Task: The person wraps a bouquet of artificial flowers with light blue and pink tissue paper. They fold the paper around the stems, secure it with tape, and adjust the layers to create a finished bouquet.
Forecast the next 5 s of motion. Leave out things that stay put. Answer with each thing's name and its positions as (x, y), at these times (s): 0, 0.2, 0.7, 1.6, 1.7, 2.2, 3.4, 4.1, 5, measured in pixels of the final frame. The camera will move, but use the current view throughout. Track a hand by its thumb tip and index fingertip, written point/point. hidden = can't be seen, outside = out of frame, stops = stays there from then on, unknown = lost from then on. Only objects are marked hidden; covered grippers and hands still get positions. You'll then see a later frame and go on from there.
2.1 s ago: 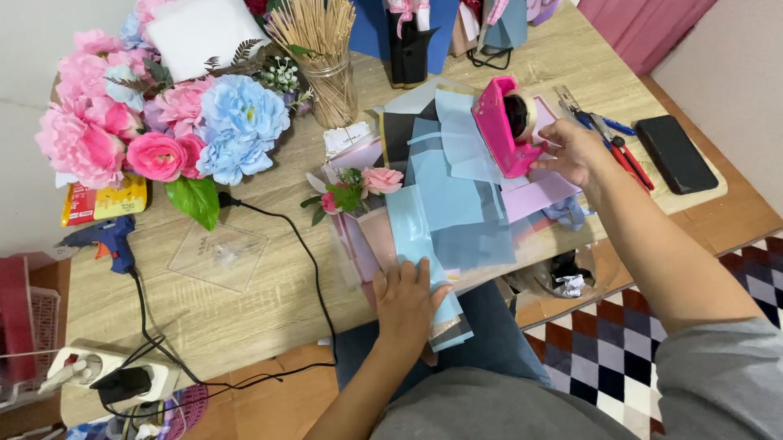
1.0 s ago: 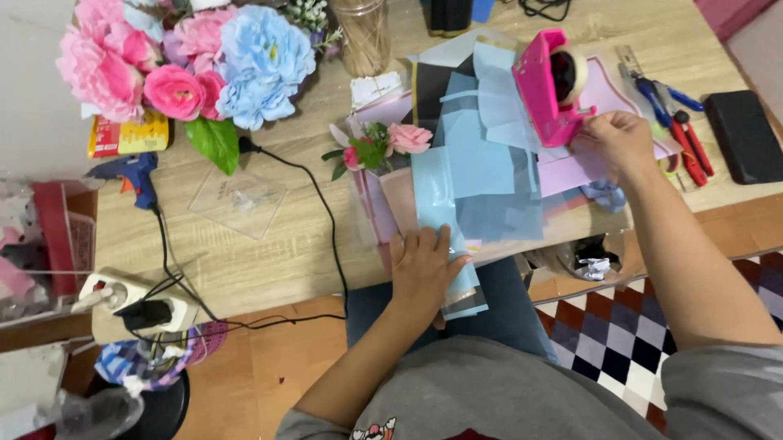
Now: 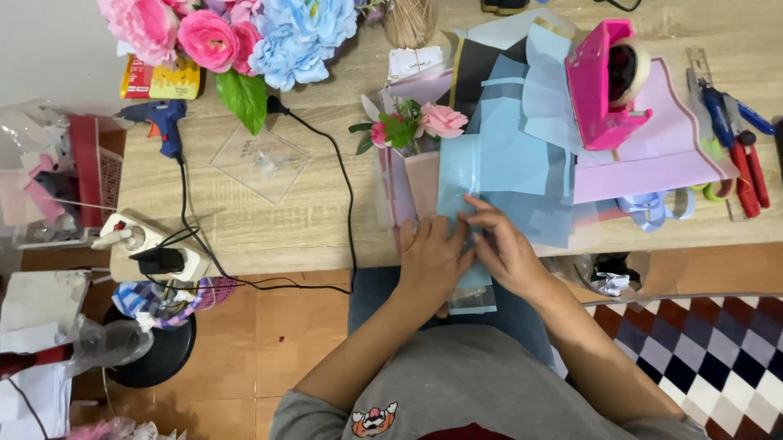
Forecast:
small pink rose bouquet in pink wrap: (422, 177) (422, 177) (422, 177) (433, 183) (425, 178) (400, 170) (388, 133) (407, 137) (393, 140)
light blue wrapping sheet: (462, 214) (461, 212) (462, 215) (456, 228) (460, 221) (461, 206) (436, 187) (453, 189) (443, 191)
left hand: (480, 244)/(466, 219) (465, 241)/(463, 220) (449, 230)/(444, 223) (426, 214)/(398, 185) (415, 216)/(401, 187) (439, 206)/(409, 181) (417, 178)/(404, 144) (428, 175)/(396, 129) (423, 181)/(388, 128)
right hand: (474, 235)/(467, 221) (472, 231)/(464, 216) (459, 240)/(454, 221) (455, 260)/(454, 245) (457, 270)/(458, 255) (479, 292)/(496, 273) (495, 192)/(527, 151) (494, 191)/(490, 193) (480, 184)/(481, 176)

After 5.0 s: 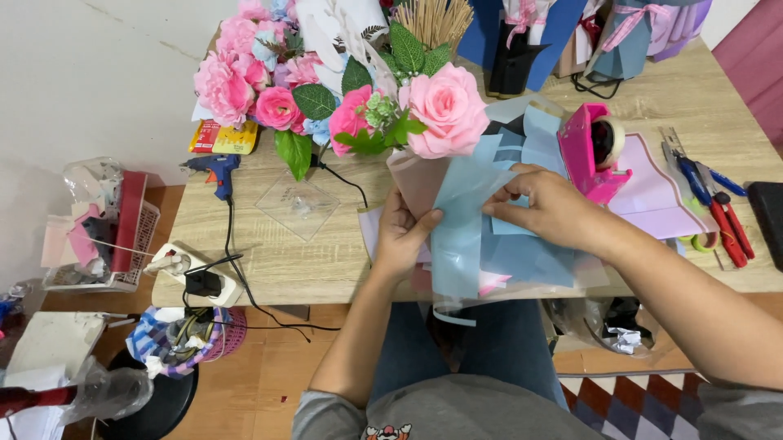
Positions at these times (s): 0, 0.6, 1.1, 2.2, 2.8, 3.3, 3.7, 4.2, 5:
small pink rose bouquet in pink wrap: (418, 177) (413, 175) (418, 167) (459, 175) (437, 200) (432, 197) (430, 201) (426, 209) (426, 209)
light blue wrapping sheet: (458, 220) (446, 230) (447, 227) (486, 226) (464, 239) (458, 224) stops
light blue wrapping sheet with clear border: (516, 165) (516, 165) (516, 165) (516, 165) (516, 165) (516, 165) (516, 165) (499, 162) (616, 240)
left hand: (441, 212)/(413, 171) (433, 220)/(430, 202) (435, 223)/(428, 221) (470, 223)/(462, 194) (451, 240)/(436, 209) (444, 222)/(417, 194) (431, 219)/(408, 194) (395, 235)/(399, 216) (590, 297)/(578, 222)
right hand: (488, 211)/(488, 208) (481, 224)/(482, 222) (471, 228)/(471, 222) (508, 221)/(513, 202) (506, 258)/(486, 244) (540, 202)/(548, 185) (556, 179)/(560, 177) (511, 245)/(512, 200) (644, 266)/(641, 246)

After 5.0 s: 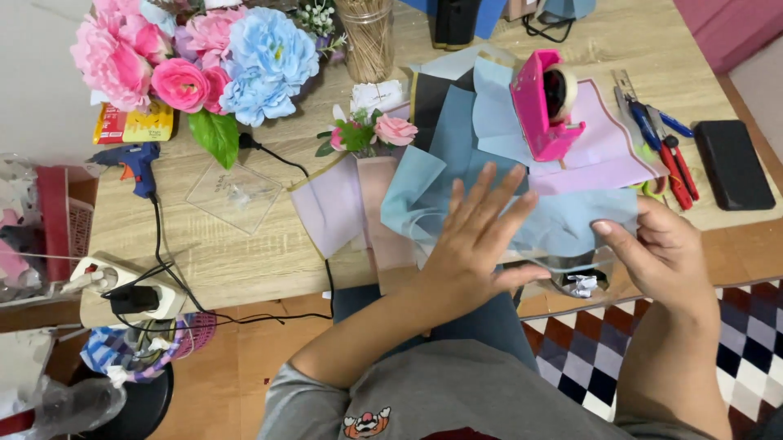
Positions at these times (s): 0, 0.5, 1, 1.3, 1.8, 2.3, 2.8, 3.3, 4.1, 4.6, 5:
light blue wrapping sheet with clear border: (573, 222) (535, 203) (540, 195) (540, 211) (571, 215) (553, 245) (536, 268) (520, 216) (569, 227) (572, 238) (561, 244)
left hand: (550, 272)/(533, 197) (513, 213)/(502, 192) (518, 208)/(509, 174) (494, 219)/(508, 236) (544, 245)/(557, 207) (520, 281)/(537, 226) (481, 289)/(477, 304) (498, 247)/(492, 271) (547, 276)/(558, 227) (504, 267)/(516, 216) (464, 251)/(440, 214)
right hand: (602, 231)/(599, 209) (569, 237)/(573, 201) (588, 226)/(621, 179) (588, 214)/(662, 176) (556, 258)/(567, 194) (592, 217)/(585, 218) (605, 256)/(582, 240) (561, 211)/(608, 168) (558, 237)/(550, 236) (596, 222)/(597, 221) (607, 228)/(641, 190)

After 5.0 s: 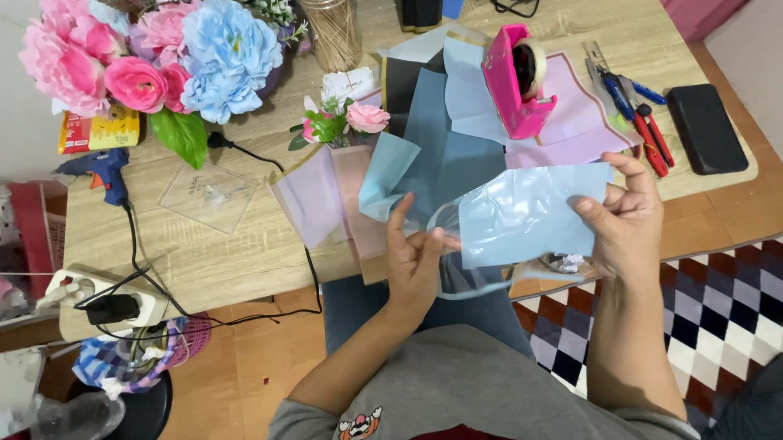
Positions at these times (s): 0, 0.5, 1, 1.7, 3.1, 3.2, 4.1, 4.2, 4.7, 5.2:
light blue wrapping sheet with clear border: (526, 218) (485, 237) (482, 236) (453, 296) (425, 265) (427, 252) (396, 277) (392, 282) (344, 250) (364, 265)
left hand: (436, 233)/(411, 198) (408, 250)/(430, 244) (419, 285)/(414, 253) (438, 346)/(413, 228) (405, 247)/(379, 200) (407, 249)/(382, 200) (388, 275)/(358, 218) (386, 278)/(357, 221) (331, 244)/(308, 209) (338, 249)/(335, 252)
right hand: (577, 200)/(608, 159) (527, 270)/(519, 208) (527, 257)/(518, 223) (494, 285)/(473, 290) (447, 275)/(449, 214) (447, 275)/(446, 221) (428, 261)/(429, 185) (415, 253)/(408, 175) (390, 192)/(379, 141) (395, 259)/(364, 189)

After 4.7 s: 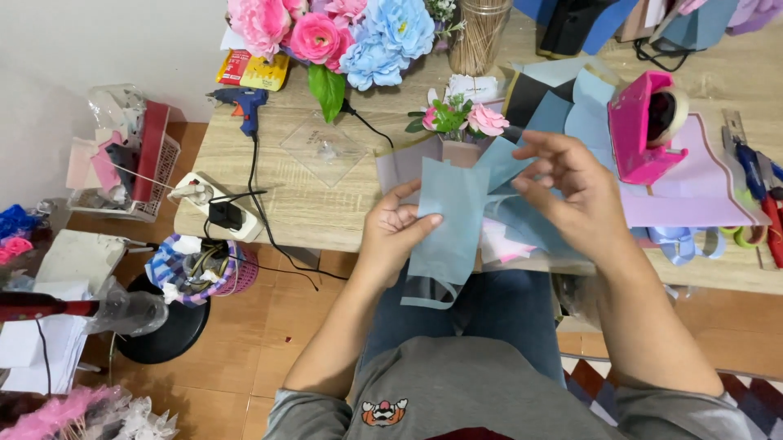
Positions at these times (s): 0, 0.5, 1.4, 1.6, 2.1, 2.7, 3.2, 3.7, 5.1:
light blue wrapping sheet with clear border: (445, 229) (473, 242) (450, 210) (449, 211) (423, 226) (475, 289) (488, 262) (491, 251) (506, 271)
left hand: (437, 219)/(424, 183) (454, 220)/(450, 223) (452, 260)/(424, 186) (446, 254)/(420, 185) (442, 262)/(412, 197) (441, 306)/(479, 242) (458, 268)/(480, 230) (427, 248)/(416, 204) (449, 273)/(461, 263)
right hand: (519, 185)/(528, 136) (509, 244)/(492, 176) (497, 261)/(503, 196) (505, 269)/(521, 206) (441, 345)/(432, 257) (537, 302)/(510, 212) (532, 269)/(531, 261) (512, 311)/(515, 305) (556, 339)/(543, 290)

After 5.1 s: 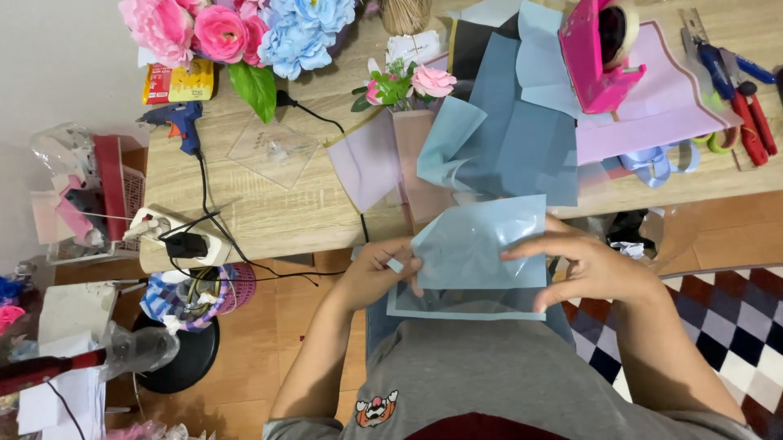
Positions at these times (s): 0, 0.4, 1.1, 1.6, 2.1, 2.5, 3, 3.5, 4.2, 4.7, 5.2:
small pink rose bouquet in pink wrap: (414, 141) (414, 141) (414, 141) (414, 141) (414, 141) (414, 141) (420, 127) (427, 121) (464, 96) (485, 79) (473, 83)
light blue wrapping sheet: (443, 152) (443, 152) (443, 152) (443, 152) (425, 132) (425, 136) (423, 132) (430, 133) (468, 131) (498, 113) (487, 119)
light blue wrapping sheet with clear border: (477, 248) (479, 237) (463, 261) (394, 163) (403, 155) (402, 155) (404, 155) (406, 152) (427, 147) (450, 131) (445, 144)
left hand: (420, 262)/(431, 248) (427, 273)/(446, 281) (454, 256)/(452, 230) (385, 158)/(379, 151) (392, 148)/(387, 149) (393, 147)/(391, 145) (397, 158)/(391, 147) (398, 158)/(388, 143) (418, 162)/(398, 139) (438, 142)/(420, 121) (435, 143)/(396, 135)
right hand: (538, 307)/(517, 260) (525, 243)/(528, 238) (491, 237)/(497, 197) (504, 159)/(502, 147) (481, 172)/(475, 153) (472, 177)/(465, 161) (455, 177)/(444, 155) (460, 186)/(461, 148) (468, 205)/(488, 138) (466, 188)/(493, 119) (468, 191)/(498, 125)

